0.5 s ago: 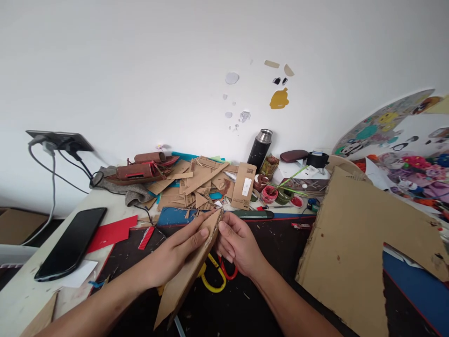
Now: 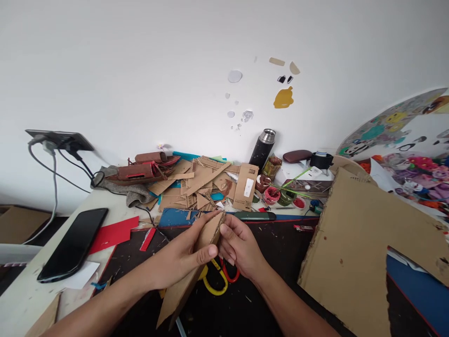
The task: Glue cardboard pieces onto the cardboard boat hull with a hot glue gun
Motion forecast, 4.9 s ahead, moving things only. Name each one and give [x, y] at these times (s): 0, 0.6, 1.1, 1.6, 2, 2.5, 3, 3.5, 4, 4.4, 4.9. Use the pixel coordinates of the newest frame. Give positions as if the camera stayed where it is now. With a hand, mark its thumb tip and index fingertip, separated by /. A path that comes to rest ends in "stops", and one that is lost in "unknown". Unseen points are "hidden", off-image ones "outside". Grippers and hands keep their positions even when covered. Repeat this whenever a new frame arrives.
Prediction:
brown cardboard boat hull: [191, 271] [190, 267] [189, 258] stops
left hand: [220, 244]/[222, 212] [219, 243]/[224, 217] [215, 244]/[221, 212] [213, 243]/[220, 212] [212, 246]/[219, 211] [211, 248]/[223, 211] [212, 249]/[223, 213] [214, 250]/[225, 214] stops

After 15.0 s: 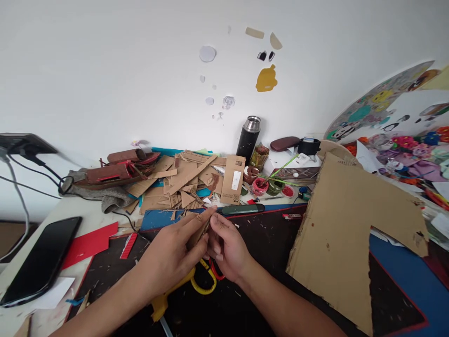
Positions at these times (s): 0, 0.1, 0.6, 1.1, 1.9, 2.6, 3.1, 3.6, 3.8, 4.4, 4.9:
right hand: [211, 214]/[210, 231] [210, 215]/[209, 230] [210, 215]/[209, 230] [210, 215]/[210, 230] [211, 217]/[211, 231] [211, 216]/[210, 231] [210, 216]/[210, 231] [212, 216]/[210, 231] [211, 215]/[210, 231] [212, 215]/[211, 234] [219, 210]/[215, 244]

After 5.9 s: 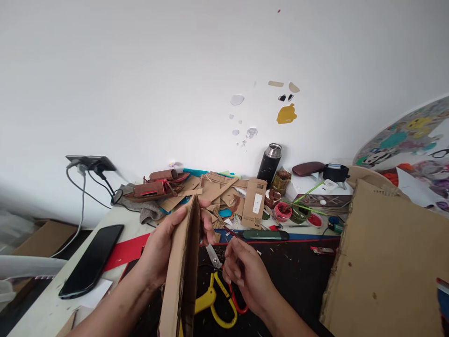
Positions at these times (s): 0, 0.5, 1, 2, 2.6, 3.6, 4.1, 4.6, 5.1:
brown cardboard boat hull: [182, 271] [189, 274] [203, 274] [208, 277] [215, 280] [240, 241] [238, 242] [234, 245] [222, 254]
left hand: [193, 207]/[210, 206] [201, 206]/[216, 211] [205, 208]/[216, 209] [213, 216]/[220, 214] [190, 195]/[208, 200] [152, 180]/[145, 189] [200, 210]/[188, 214] [209, 218]/[203, 228] [217, 228]/[219, 214]
right hand: [233, 235]/[226, 256] [228, 237]/[223, 258] [222, 247]/[212, 265] [213, 268]/[208, 278] [219, 261]/[211, 274] [245, 224]/[241, 239] [243, 224]/[241, 239] [239, 228]/[239, 244] [223, 242]/[224, 251]

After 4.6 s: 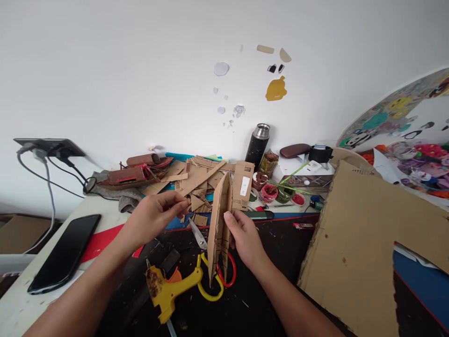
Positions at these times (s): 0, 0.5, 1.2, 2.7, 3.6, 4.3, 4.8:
brown cardboard boat hull: [220, 227] [208, 236] [208, 241] [187, 233] [188, 250] [189, 258] [189, 260]
left hand: [192, 203]/[187, 213] [201, 211]/[204, 198] [207, 213]/[204, 206] [195, 207]/[196, 202] [210, 216]/[212, 218] [211, 220]/[214, 216] [212, 221]/[218, 221]
right hand: [224, 210]/[225, 226] [208, 225]/[211, 233] [204, 229]/[207, 235] [207, 224]/[206, 238] [216, 220]/[211, 228] [214, 220]/[213, 234] [213, 222]/[214, 232]

